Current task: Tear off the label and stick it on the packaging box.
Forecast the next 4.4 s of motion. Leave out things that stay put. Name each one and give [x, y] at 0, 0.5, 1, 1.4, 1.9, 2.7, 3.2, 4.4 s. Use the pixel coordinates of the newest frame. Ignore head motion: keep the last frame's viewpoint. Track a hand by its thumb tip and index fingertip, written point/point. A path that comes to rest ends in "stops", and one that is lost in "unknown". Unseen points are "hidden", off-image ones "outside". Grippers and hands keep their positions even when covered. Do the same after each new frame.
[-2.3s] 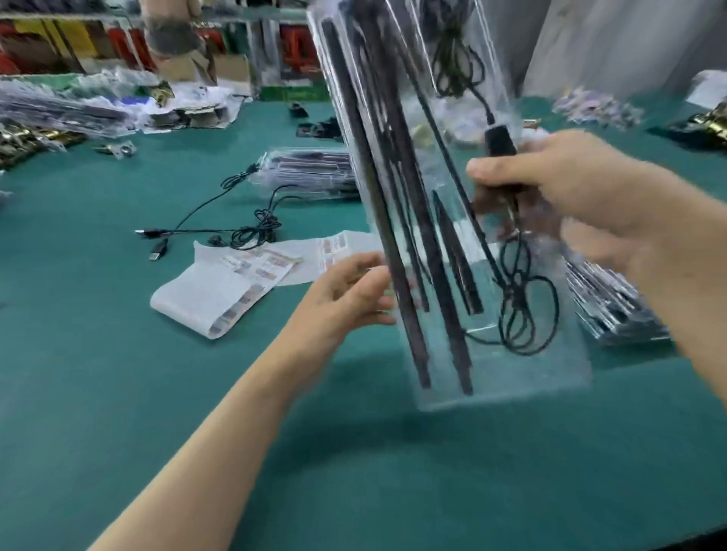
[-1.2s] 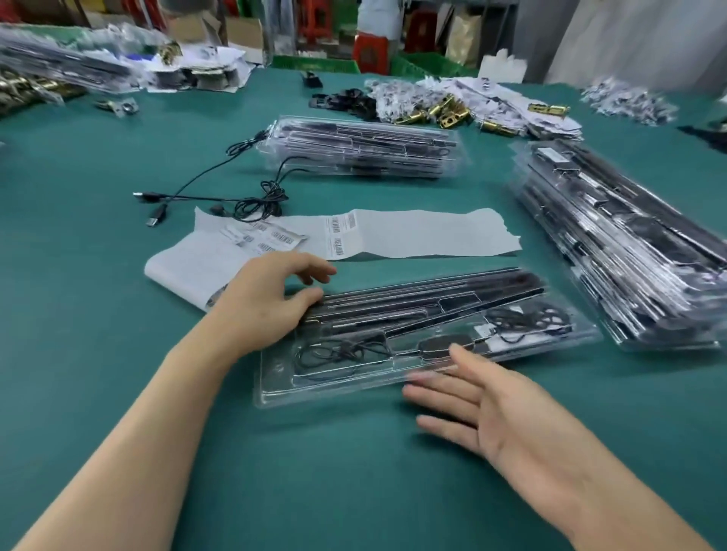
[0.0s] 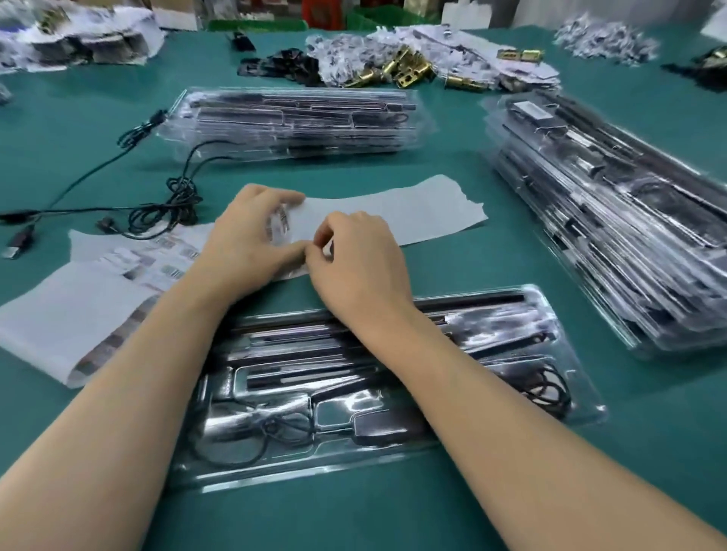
long white label backing strip: [284, 239] [285, 244] [276, 244] [269, 257] [270, 251] [272, 255] stops
left hand: [309, 247]/[299, 200] [308, 240]/[287, 183] [307, 229]/[284, 178] [304, 239]/[281, 213] [292, 231]/[272, 218] [288, 247]/[283, 224] [292, 245]/[283, 237] [264, 228]/[269, 238]
right hand: [312, 238]/[319, 238] [283, 206]/[315, 215] [290, 199]/[299, 211] [284, 222]/[315, 231] [280, 210]/[315, 227] [287, 229]/[287, 198] [277, 234]/[279, 185] [291, 232]/[270, 188]

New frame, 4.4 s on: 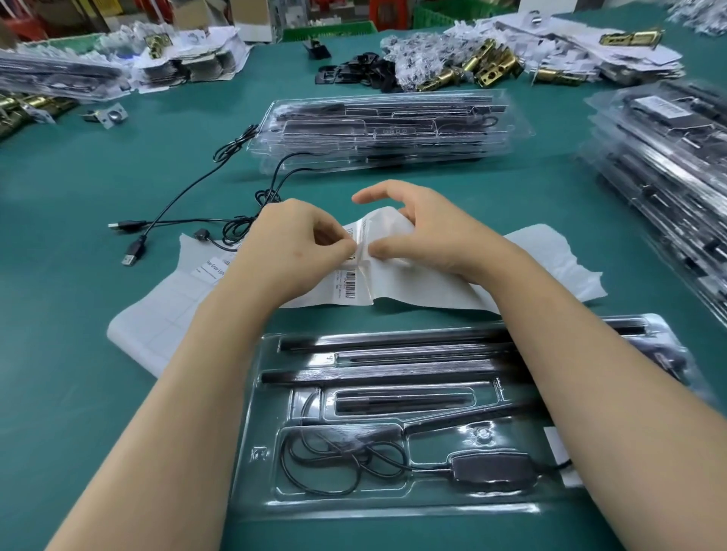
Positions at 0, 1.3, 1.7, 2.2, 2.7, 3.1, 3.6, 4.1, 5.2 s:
small white barcode label: [352, 244] [381, 540] [342, 482] [362, 405] [350, 399] [336, 431] [330, 442] [329, 468] [328, 474]
left hand: [348, 243]/[353, 253] [376, 410]/[359, 337] [342, 402]/[333, 338] [359, 388]/[339, 391] [341, 384]/[326, 380] [323, 411]/[311, 407] [319, 423]/[308, 414] [314, 450]/[302, 448] [320, 452]/[306, 452]
right hand: [375, 248]/[355, 202] [354, 472]/[322, 474] [356, 436]/[363, 438] [373, 387]/[382, 402] [376, 377]/[383, 376] [359, 409]/[363, 410] [355, 423]/[350, 401] [351, 450]/[358, 454] [353, 455]/[359, 458]

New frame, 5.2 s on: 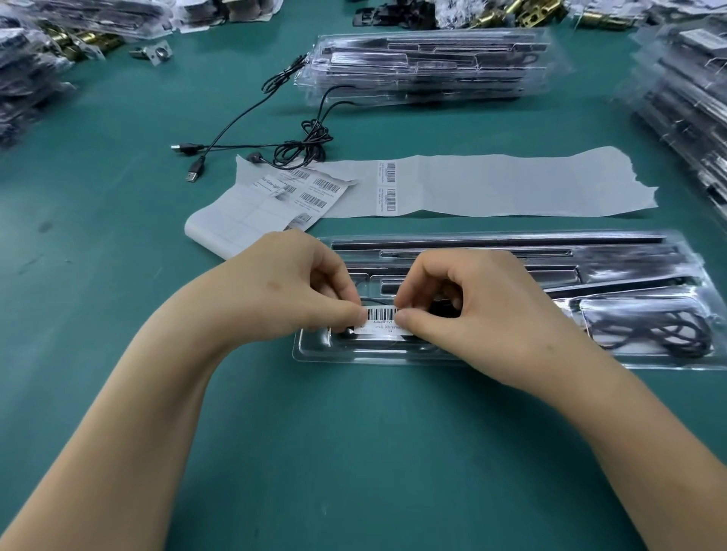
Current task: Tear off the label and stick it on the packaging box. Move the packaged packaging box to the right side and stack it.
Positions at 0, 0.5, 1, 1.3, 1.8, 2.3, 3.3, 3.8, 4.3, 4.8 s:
clear blister pack with black rods: [517, 298] [517, 298] [517, 298] [491, 301] [531, 318] [680, 158] outside outside stops
small white barcode label: [381, 320] [388, 323] [385, 321] outside stops
left hand: [370, 315]/[358, 315] [391, 315]/[332, 290] [381, 330]/[329, 293] [426, 356]/[425, 258] [454, 374]/[474, 286] [464, 287]/[446, 197] [480, 322]/[482, 241] [484, 251]/[476, 203] [452, 65]/[435, 87] [427, 67]/[422, 75]
right hand: [398, 316]/[405, 313] [385, 296]/[417, 294] [391, 317]/[424, 286] [477, 267]/[494, 230] [509, 301]/[537, 256] [662, 96]/[668, 67] outside [610, 62]/[628, 38] [466, 167]/[471, 137] [467, 168]/[475, 137]

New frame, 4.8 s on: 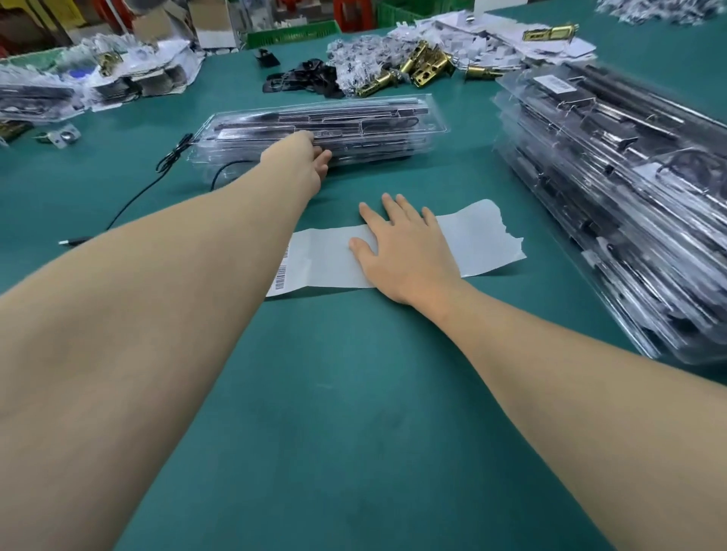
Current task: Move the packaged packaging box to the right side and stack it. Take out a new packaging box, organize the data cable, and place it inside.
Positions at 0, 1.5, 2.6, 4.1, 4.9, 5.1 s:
clear blister pack with black rods: [320, 125] [317, 198] [375, 248] [355, 331] [377, 312] [377, 312]
black USB cable: hidden [73, 194] [232, 367] [196, 497] [280, 426] [274, 395]
left hand: [311, 141]/[312, 145] [254, 253]/[235, 266] [321, 452]/[300, 493] [214, 446]/[183, 447] [229, 413]/[267, 378] [228, 389]/[249, 366]
right hand: [357, 235]/[366, 201] [382, 192]/[381, 208] [423, 246]/[420, 254] [270, 384]/[252, 325] [272, 417]/[263, 331] [277, 464]/[254, 361]

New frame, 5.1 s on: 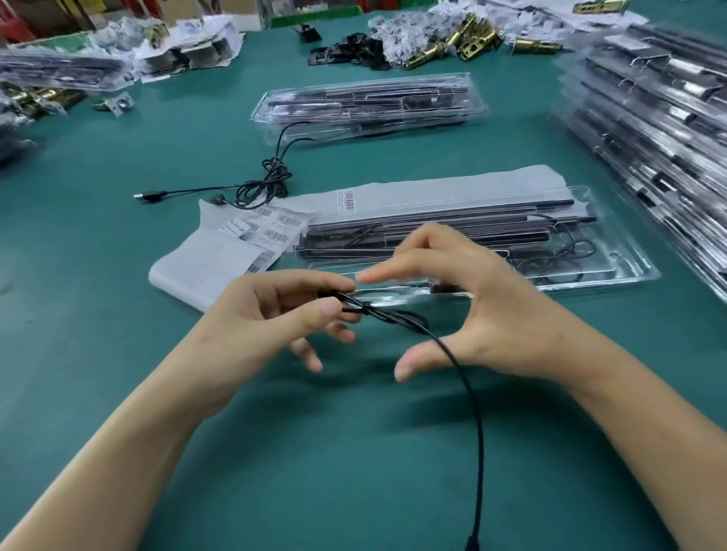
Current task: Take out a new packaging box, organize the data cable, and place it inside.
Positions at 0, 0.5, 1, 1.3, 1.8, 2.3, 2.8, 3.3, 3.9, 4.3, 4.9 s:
black USB cable: [381, 312] [376, 314] [385, 328] [366, 314] [323, 280] [323, 271] [344, 282] [352, 291] [335, 276] [341, 279] [327, 300]
left hand: [340, 304]/[355, 287] [347, 333]/[357, 314] [404, 347]/[388, 324] [372, 335]/[367, 326] [340, 285]/[343, 272] [332, 270]/[333, 266] [352, 288]/[346, 281] [357, 286]/[350, 273] [323, 265]/[342, 263] [331, 275]/[338, 241] [322, 312]/[328, 289]
right hand: [389, 369]/[363, 280] [488, 212]/[443, 220] [474, 187]/[423, 245] [501, 188]/[477, 190] [410, 245]/[395, 245] [398, 245]/[361, 280] [364, 278]/[360, 288] [346, 293]/[374, 310] [359, 279]/[357, 257] [343, 313]/[342, 276] [349, 316]/[356, 280]

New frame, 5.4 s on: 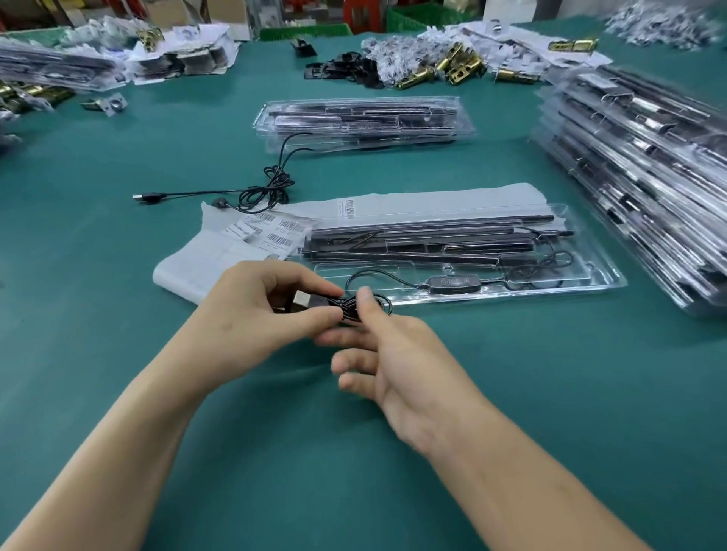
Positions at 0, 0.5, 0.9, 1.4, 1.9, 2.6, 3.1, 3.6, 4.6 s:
black USB cable: [341, 306] [352, 324] [360, 336] [383, 344] [408, 375] [414, 329] [415, 326] [407, 323] [403, 306]
left hand: [341, 313]/[340, 296] [342, 324]/[342, 318] [320, 308]/[324, 291] [333, 311]/[324, 315] [389, 319]/[396, 309] [383, 304]/[393, 321] [413, 339]/[414, 304] [404, 332]/[411, 308] [400, 323]/[407, 292]
right hand: [357, 290]/[324, 319] [354, 314]/[351, 335] [370, 322]/[359, 342] [393, 323]/[388, 343] [412, 347]/[420, 370] [427, 312]/[412, 327] [422, 314]/[419, 330] [424, 290]/[414, 323] [414, 305]/[389, 322]

